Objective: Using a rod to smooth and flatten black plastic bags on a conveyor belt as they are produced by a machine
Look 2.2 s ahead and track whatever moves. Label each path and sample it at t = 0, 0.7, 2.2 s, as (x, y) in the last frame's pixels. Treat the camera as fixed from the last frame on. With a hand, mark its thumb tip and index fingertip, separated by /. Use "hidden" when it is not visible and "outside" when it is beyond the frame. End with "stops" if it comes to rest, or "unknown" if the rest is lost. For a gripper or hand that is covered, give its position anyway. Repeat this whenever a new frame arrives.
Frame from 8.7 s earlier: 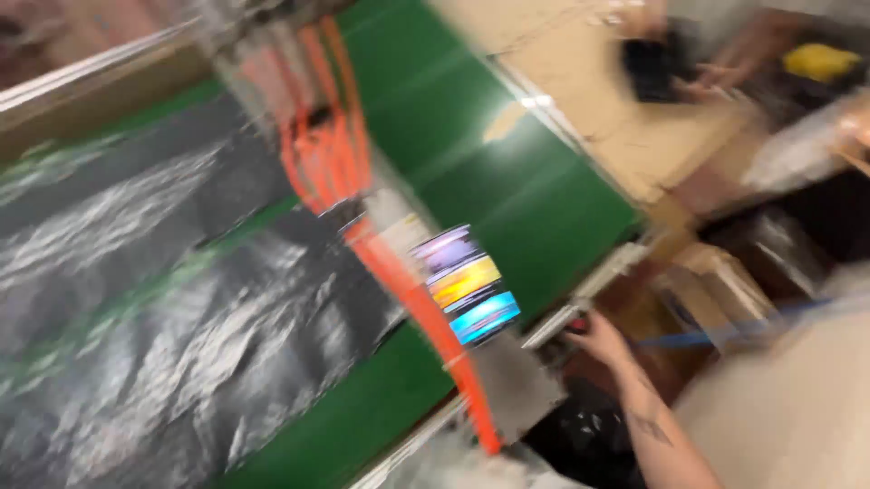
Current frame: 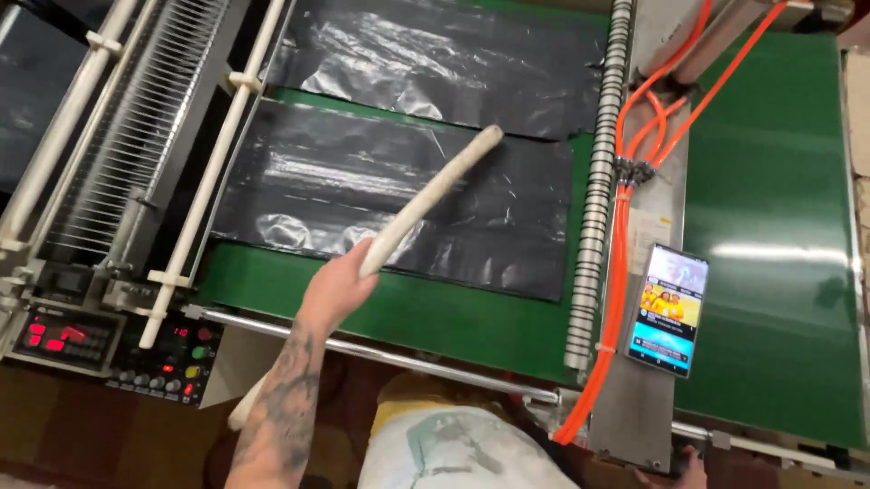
long white wrapped rod: (381, 251) (449, 158) (257, 130)
left hand: (372, 274)/(374, 240) (458, 180)/(446, 163) (269, 181)/(241, 153)

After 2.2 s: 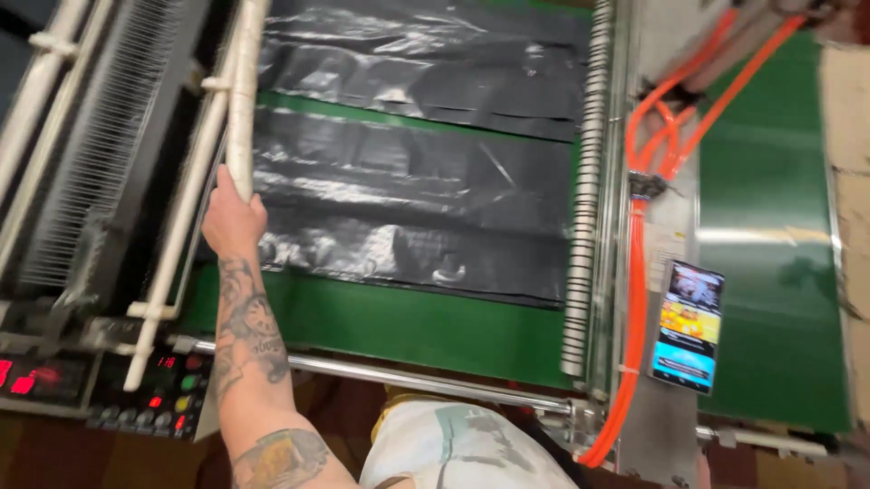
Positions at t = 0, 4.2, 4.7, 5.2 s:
long white wrapped rod: (241, 143) (226, 208) (404, 151) (463, 188)
left hand: (257, 197)/(224, 168) (246, 276)/(213, 256) (413, 178)/(393, 165) (463, 213)/(448, 194)

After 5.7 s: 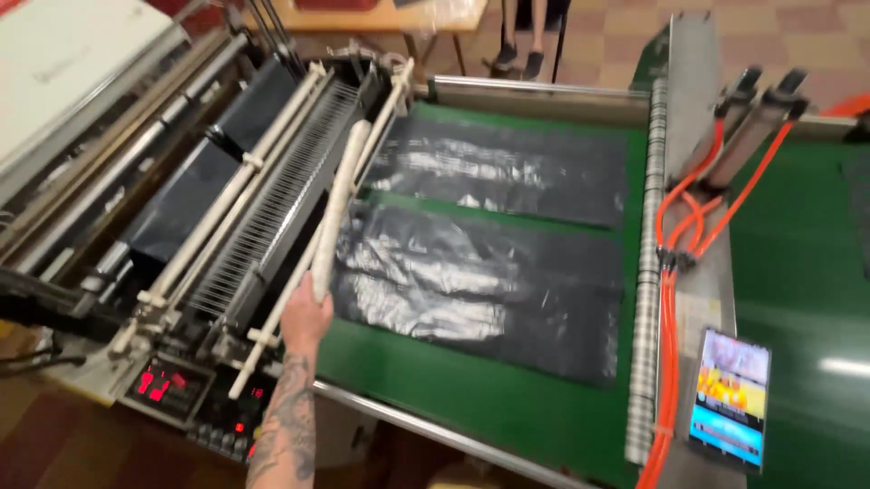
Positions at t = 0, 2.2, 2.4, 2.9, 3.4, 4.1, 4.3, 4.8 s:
long white wrapped rod: (328, 244) (359, 209) (497, 245) (537, 277) (313, 246) (550, 232) (589, 241) (384, 236)
left hand: (331, 297)/(309, 272) (369, 246)/(353, 232) (507, 258)/(490, 245) (536, 290)/(535, 272) (323, 280)/(301, 249) (554, 253)/(539, 233) (590, 248)/(590, 237) (392, 261)/(377, 232)
right hand: (720, 415)/(778, 388) outside outside outside (597, 470)/(611, 420) (519, 373)/(532, 338) (530, 388)/(548, 368) (487, 375)/(497, 346)

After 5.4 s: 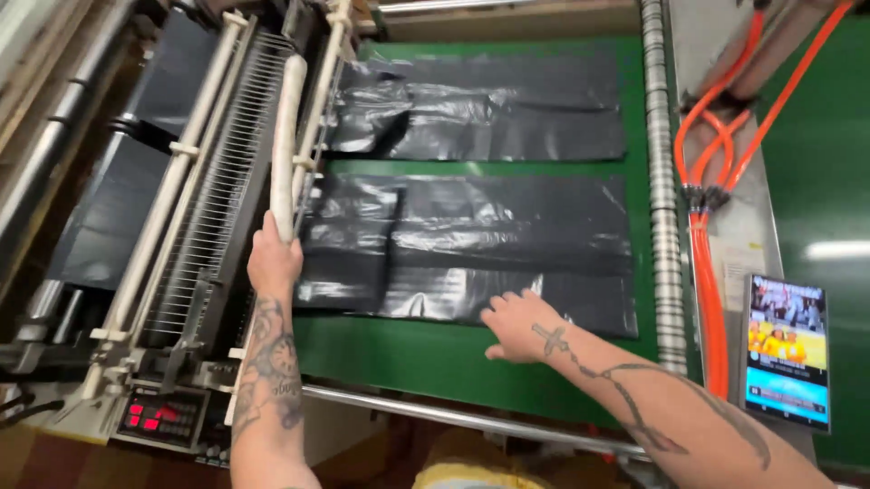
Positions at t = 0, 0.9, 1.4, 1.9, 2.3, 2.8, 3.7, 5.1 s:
long white wrapped rod: (281, 197) (423, 247) (305, 277) (390, 195) (585, 218) (353, 314) (467, 198) (304, 199)
left hand: (296, 241)/(270, 211) (431, 278)/(413, 248) (323, 337)/(293, 313) (407, 217)/(385, 196) (586, 218)/(582, 205) (367, 361)/(342, 335) (476, 217)/(455, 194) (319, 234)/(296, 209)
right hand: (489, 354)/(491, 319) (526, 344)/(537, 317) (517, 356)/(524, 322) (483, 348)/(487, 310) (549, 328)/(553, 337) (517, 347)/(530, 323) (500, 339)/(499, 292) (515, 377)/(522, 352)

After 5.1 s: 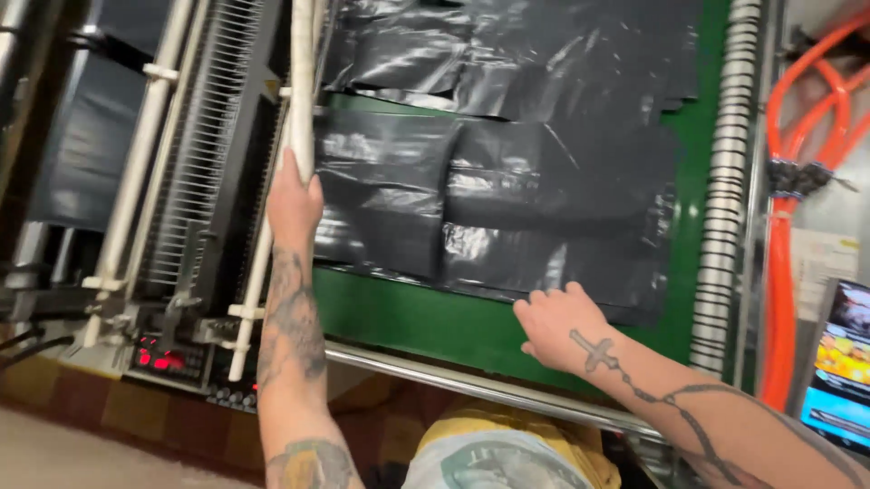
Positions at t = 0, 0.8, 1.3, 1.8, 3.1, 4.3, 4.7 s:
long white wrapped rod: (302, 136) (461, 194) (410, 243) (428, 234) (312, 235) (266, 242) (292, 229)
left hand: (320, 177)/(294, 146) (445, 241)/(445, 193) (400, 276)/(406, 233) (400, 287)/(390, 242) (340, 288)/(307, 268) (299, 307)/(245, 283) (317, 296)/(266, 270)
right hand: (527, 348)/(537, 323) (542, 361)/(543, 364) (542, 360)/(542, 359) (547, 362)/(549, 373) (543, 356)/(547, 352) (544, 356)/(546, 338) (534, 344)/(534, 339)

